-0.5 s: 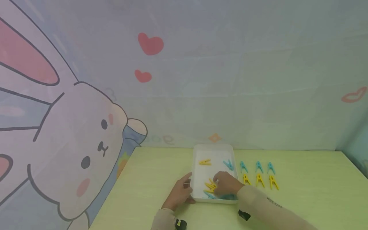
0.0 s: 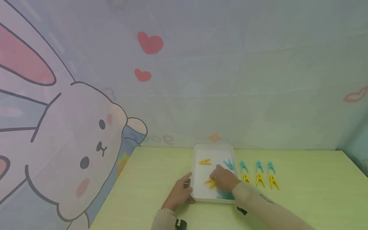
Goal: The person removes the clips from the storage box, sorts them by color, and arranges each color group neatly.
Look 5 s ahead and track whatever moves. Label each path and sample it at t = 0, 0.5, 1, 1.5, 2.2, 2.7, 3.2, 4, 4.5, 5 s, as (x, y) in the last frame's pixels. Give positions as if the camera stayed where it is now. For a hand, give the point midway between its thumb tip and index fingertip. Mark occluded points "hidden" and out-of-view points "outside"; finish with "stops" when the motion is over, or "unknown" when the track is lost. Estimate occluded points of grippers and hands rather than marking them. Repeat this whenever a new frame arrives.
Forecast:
yellow clothes clip: (213, 185) (214, 181) (215, 177) (216, 173) (232, 169) (243, 166) (261, 171) (284, 181) (285, 184) (286, 187)
right hand: (209, 175) (210, 177) (211, 177) (213, 171) (226, 163) (237, 161) (253, 165) (276, 176) (277, 179) (277, 172)

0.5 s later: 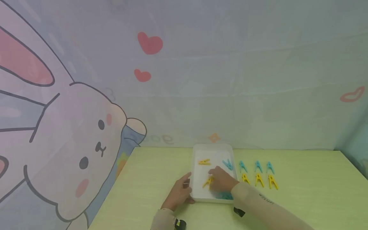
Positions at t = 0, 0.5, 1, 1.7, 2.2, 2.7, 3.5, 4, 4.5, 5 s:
yellow clothes clip: (213, 181) (214, 177) (215, 173) (230, 169) (242, 166) (259, 171) (283, 181) (283, 184) (285, 187) (287, 190)
right hand: (209, 177) (210, 177) (212, 171) (225, 163) (236, 161) (252, 165) (275, 176) (276, 179) (276, 172) (253, 156)

